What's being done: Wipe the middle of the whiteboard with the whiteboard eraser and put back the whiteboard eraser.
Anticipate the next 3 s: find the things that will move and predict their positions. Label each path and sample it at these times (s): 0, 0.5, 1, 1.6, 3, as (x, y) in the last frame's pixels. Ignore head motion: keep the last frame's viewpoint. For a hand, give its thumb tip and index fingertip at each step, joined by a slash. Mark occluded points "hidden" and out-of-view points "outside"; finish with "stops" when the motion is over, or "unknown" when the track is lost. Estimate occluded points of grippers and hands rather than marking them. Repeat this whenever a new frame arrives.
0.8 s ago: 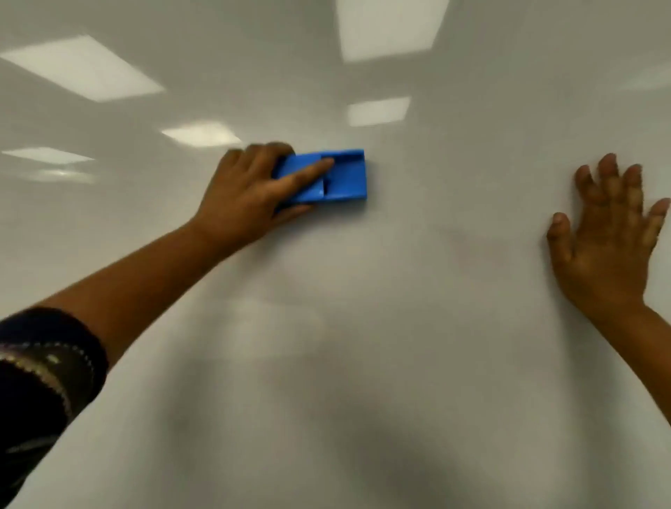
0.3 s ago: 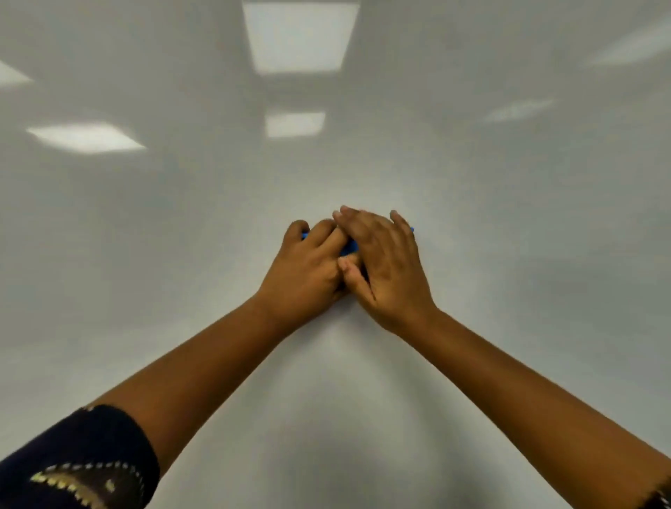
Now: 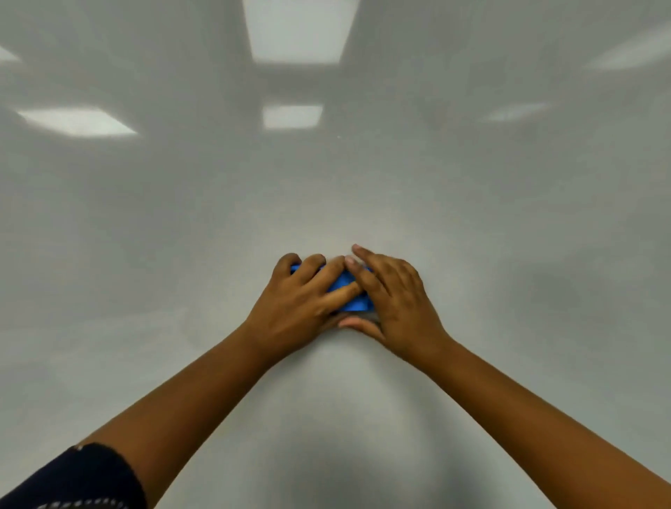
blue whiteboard eraser: (346, 290) (348, 363) (333, 499) outside outside
left hand: (353, 301)/(354, 271) (351, 372)/(342, 331) (335, 502)/(331, 472) outside outside
right hand: (337, 314)/(349, 253) (359, 376)/(352, 328) outside/(337, 470) outside outside

